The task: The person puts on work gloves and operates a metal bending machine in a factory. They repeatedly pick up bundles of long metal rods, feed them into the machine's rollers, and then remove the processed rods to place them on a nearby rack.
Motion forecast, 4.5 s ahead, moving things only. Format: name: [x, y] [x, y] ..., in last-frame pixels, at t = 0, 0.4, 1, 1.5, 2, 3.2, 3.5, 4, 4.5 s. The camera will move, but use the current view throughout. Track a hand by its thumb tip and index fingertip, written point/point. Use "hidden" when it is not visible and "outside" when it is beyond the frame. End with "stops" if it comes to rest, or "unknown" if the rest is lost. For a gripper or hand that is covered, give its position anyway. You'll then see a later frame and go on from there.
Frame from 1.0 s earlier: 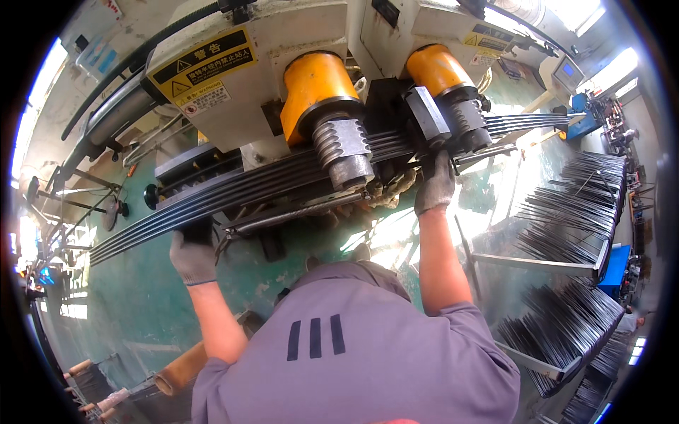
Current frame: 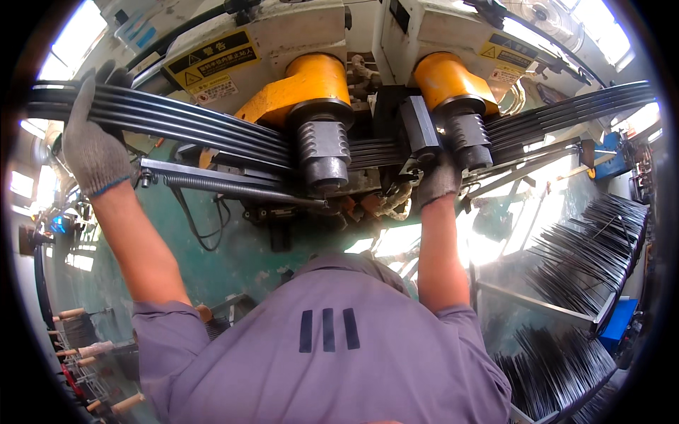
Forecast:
bundle of long black metal rods: [377, 152] [376, 153] [374, 155] [373, 154] [376, 155] [387, 161] [390, 162] [411, 194] [534, 341]
left hand: [81, 88]/[98, 72] outside outside outside outside outside outside [91, 75]/[118, 37] [349, 271]/[361, 261]
right hand: [437, 141]/[434, 133] [444, 133]/[445, 123] [442, 135]/[442, 123] [436, 134]/[438, 125] [440, 134]/[442, 126] [417, 153]/[406, 150] [417, 151]/[406, 147] [426, 168]/[424, 160] [555, 311]/[552, 314]

